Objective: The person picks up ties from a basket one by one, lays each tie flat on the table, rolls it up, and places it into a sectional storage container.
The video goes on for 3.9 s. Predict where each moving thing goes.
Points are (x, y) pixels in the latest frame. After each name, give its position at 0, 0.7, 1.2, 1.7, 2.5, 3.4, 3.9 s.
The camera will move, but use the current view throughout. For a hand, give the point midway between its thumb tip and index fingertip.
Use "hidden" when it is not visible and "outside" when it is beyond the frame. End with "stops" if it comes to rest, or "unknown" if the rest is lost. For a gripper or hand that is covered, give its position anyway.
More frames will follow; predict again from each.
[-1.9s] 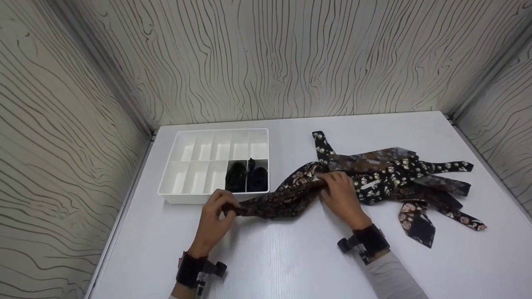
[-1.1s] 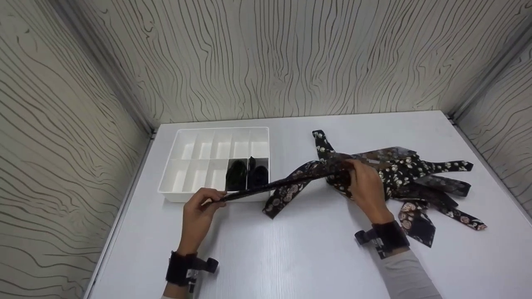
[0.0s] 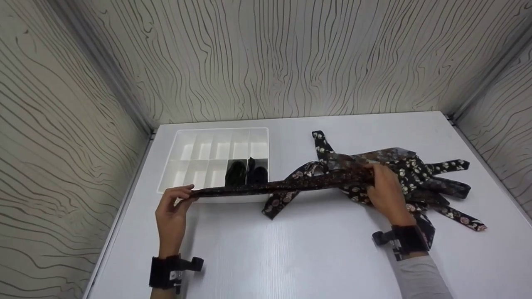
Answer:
dark brown patterned tie: (291, 184) (295, 178) (298, 184) (302, 200) (308, 217) (309, 219) (331, 218)
left hand: (199, 204) (197, 202) (185, 204) (189, 208) (196, 218) (204, 220) (215, 217)
right hand: (376, 182) (397, 165) (403, 166) (410, 173) (411, 209) (318, 218) (304, 223)

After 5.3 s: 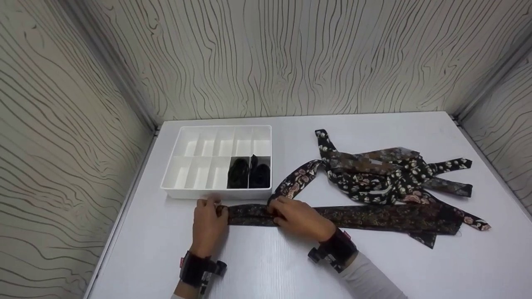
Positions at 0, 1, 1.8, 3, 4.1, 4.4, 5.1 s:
left hand: (231, 212) (248, 222) (252, 225) (261, 228) (265, 232) stops
right hand: (279, 223) (253, 224) (254, 225) (264, 227) (267, 229) stops

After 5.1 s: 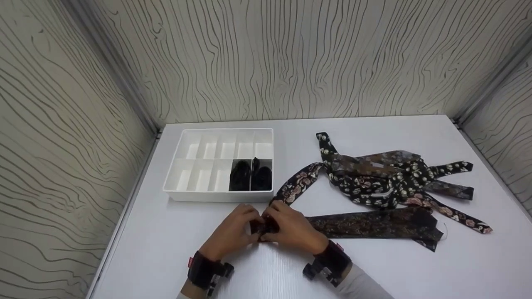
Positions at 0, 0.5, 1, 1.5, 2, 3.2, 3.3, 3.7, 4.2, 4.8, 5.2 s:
dark brown patterned tie: (339, 226) (340, 226) (340, 225) (339, 226) (339, 226) (335, 228) (335, 228) (334, 228) (332, 227) (329, 226) (326, 225)
left hand: (270, 237) (272, 234) (267, 233) (273, 235) (276, 237) (280, 240) stops
right hand: (271, 235) (274, 232) (281, 228) (274, 231) (277, 234) (279, 237) stops

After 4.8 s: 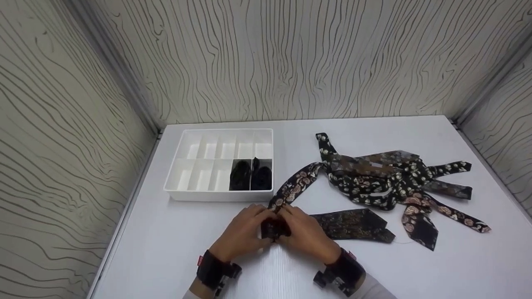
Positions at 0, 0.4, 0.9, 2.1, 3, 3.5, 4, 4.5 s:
dark brown patterned tie: (328, 225) (326, 224) (324, 221) (278, 228) stops

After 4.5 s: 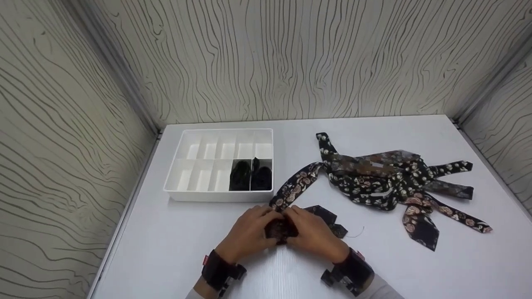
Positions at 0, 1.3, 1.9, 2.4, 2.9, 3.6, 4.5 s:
left hand: (287, 236) (291, 236) (288, 235) (289, 237) (292, 239) (294, 241) (289, 223)

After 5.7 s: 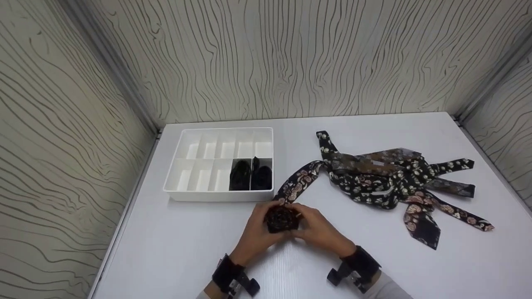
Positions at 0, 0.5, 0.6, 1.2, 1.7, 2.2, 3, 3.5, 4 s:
dark brown patterned tie: (282, 219) (264, 205) (263, 202) (266, 203) (241, 187) (211, 164) (218, 166) (214, 169) (220, 172)
left hand: (292, 224) (278, 213) (276, 210) (277, 208) (251, 192) (220, 168) (228, 171) (224, 174) (229, 175)
right hand: (293, 227) (294, 207) (288, 199) (276, 201) (278, 183) stops

